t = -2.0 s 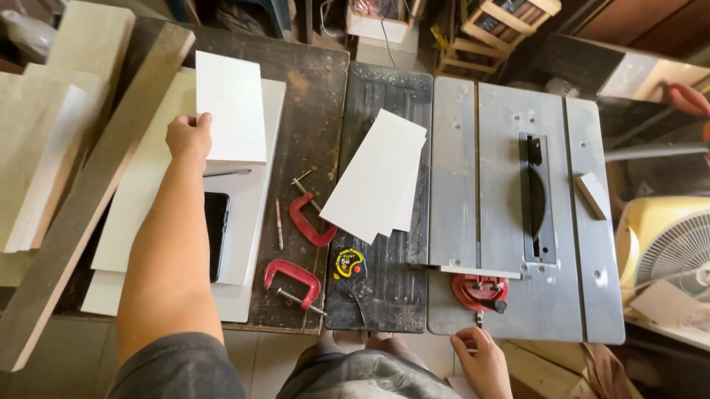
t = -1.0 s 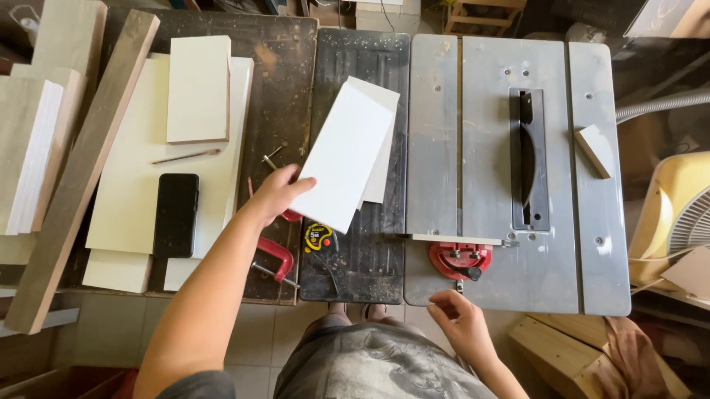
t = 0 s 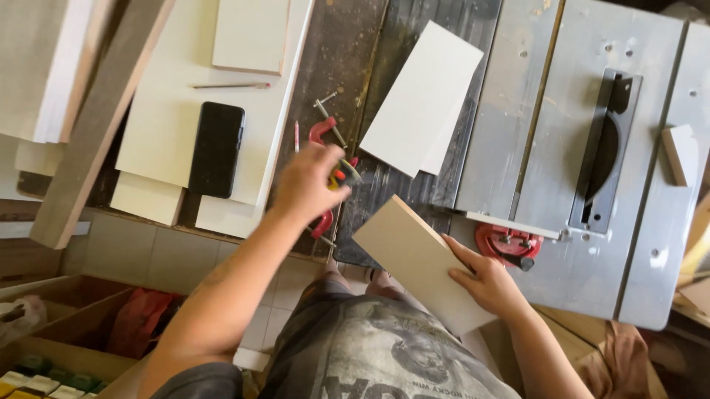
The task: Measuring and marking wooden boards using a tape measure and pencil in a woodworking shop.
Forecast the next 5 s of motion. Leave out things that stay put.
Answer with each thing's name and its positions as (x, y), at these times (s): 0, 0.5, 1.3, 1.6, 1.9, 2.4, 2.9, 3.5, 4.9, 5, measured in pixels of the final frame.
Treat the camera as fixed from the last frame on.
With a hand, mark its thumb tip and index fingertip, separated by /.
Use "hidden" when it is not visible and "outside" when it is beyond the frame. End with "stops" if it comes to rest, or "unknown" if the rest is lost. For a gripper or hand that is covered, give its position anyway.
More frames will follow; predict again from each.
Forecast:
white rectangular board: (424, 266) (400, 241) (408, 242) (408, 242) (408, 240) (421, 248) (396, 256) (411, 244) stops
black and yellow tape measure: (341, 176) (309, 225) (397, 299) (389, 291) (453, 297) (485, 322) (459, 336) (484, 301) (426, 306) (439, 306)
pink and white pencil: (296, 137) (296, 137) (293, 140) (316, 221) (344, 212) (325, 212) (295, 229) (361, 200) (418, 253) (387, 227)
left hand: (346, 191)/(342, 160) (334, 241)/(320, 205) (306, 158)/(299, 164) (334, 211)/(332, 225) (349, 216)/(342, 214) (333, 209)/(344, 215) (309, 220)/(325, 231) (359, 202)/(362, 201) (415, 295)/(401, 277) (390, 260)/(378, 244)
right hand: (450, 273)/(445, 239) (421, 238)/(422, 215) (398, 313)/(391, 274) (364, 311)/(378, 288) (439, 281)/(458, 267) (476, 316)/(487, 288) (449, 341)/(464, 306) (466, 283)/(472, 276) (406, 321)/(414, 295) (419, 318)/(422, 296)

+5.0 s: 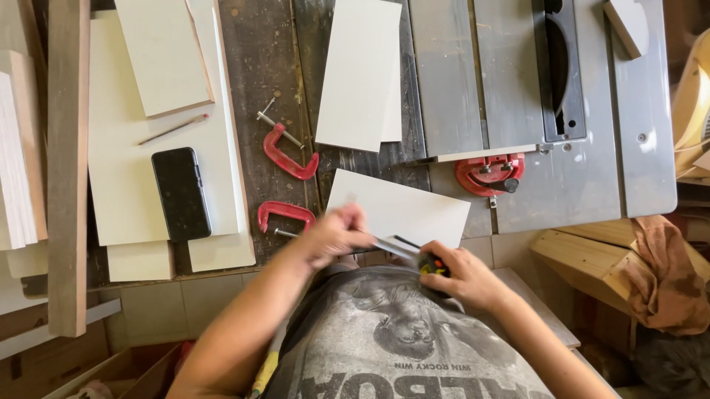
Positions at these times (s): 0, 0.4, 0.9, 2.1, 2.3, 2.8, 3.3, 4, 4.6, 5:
black and yellow tape measure: (434, 266) (484, 278) (436, 262) (488, 238) (489, 234) (488, 231) stops
pink and white pencil: (349, 211) (126, 166) (318, 222) (301, 182) (301, 178) (307, 175) (295, 174) (303, 174) stops
left hand: (375, 239)/(359, 228) (169, 166)/(159, 160) (349, 216)/(348, 237) (325, 177)/(322, 183) (326, 176)/(326, 182) (329, 179)/(328, 186) (319, 170)/(313, 184) (327, 169)/(322, 185) stops
right hand: (424, 283)/(422, 260) (463, 259)/(463, 267) (409, 243)/(406, 253) (470, 214)/(473, 223) (475, 213)/(476, 219) (468, 208)/(472, 222) stops

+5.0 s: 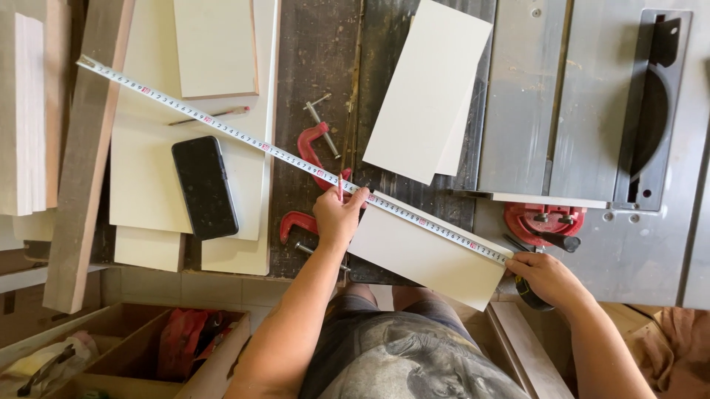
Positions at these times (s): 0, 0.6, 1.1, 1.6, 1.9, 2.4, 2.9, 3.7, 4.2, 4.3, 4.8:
pink and white pencil: (341, 188) (337, 188) (333, 188) (335, 189) (338, 189) (337, 190) (328, 200) (470, 237) stops
left hand: (365, 188)/(358, 204) (363, 191)/(352, 203) (363, 194)/(355, 201) (365, 193)/(356, 201) (368, 193)/(359, 201) (367, 192)/(358, 201) (353, 194)/(353, 211) (494, 246)/(492, 245) stops
right hand: (509, 260)/(513, 277) (517, 260)/(507, 262) (510, 259)/(508, 268) (518, 264)/(512, 269) (508, 260)/(509, 270) stops

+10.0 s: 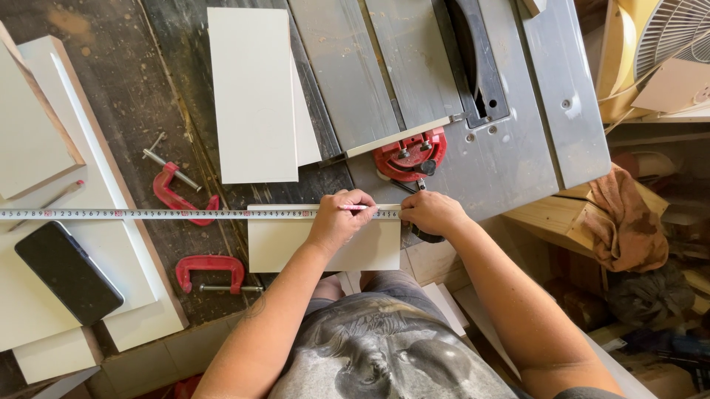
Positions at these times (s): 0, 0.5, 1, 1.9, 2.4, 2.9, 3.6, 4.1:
white rectangular board: (324, 238) (324, 238) (324, 238) (324, 238) (324, 238) (324, 238) (315, 240) (340, 252)
black and yellow tape measure: (428, 229) (428, 230) (428, 230) (432, 244) (379, 289) (260, 251) (205, 240) (205, 240)
pink and white pencil: (354, 207) (354, 206) (354, 206) (328, 216) (234, 279) (172, 220) (150, 226) (150, 226)
left hand: (375, 207)/(374, 206) (376, 207)/(373, 206) (375, 207)/(374, 205) (346, 221)/(345, 211) (256, 277)/(245, 267) (177, 241)/(160, 219) (305, 291)/(304, 226) (325, 301)/(329, 239)
right hand: (402, 216)/(403, 224) (402, 217)/(403, 225) (403, 217)/(404, 225) (400, 227)/(404, 236) (345, 267)/(351, 280) (240, 227)/(245, 232) (389, 213)/(394, 210) (429, 186)/(438, 164)

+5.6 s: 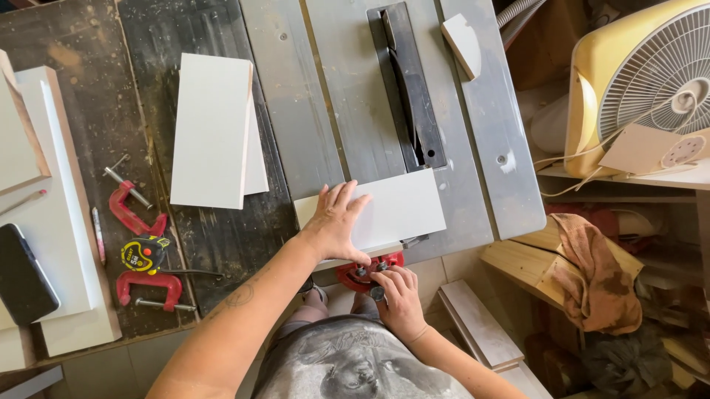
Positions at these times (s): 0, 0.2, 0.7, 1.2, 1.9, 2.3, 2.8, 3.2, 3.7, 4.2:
white rectangular board: (372, 214) (373, 214) (378, 210) (381, 210) (379, 199) (379, 193) (381, 191) (378, 191) stops
red miter gauge with metal fence: (369, 269) (370, 270) (366, 268) (365, 265) (359, 252) (359, 247) (361, 246) (362, 249) (362, 242) (359, 243)
left hand: (370, 268)/(368, 196) (372, 274)/(373, 196) (371, 267)/(381, 194) (372, 266)/(381, 194) (368, 254)/(380, 184) (367, 248)/(381, 179) (366, 247)/(382, 177) (368, 247)/(379, 179) (365, 242)/(380, 181) (365, 238)/(379, 176)
right hand: (372, 293)/(373, 274) (369, 297)/(374, 272) (370, 289)/(373, 267) (374, 281)/(371, 269) (374, 269)/(373, 265) (372, 264)/(364, 264) (366, 273)/(381, 287) (358, 275)/(375, 239) (355, 266)/(373, 234) (354, 261)/(372, 229)

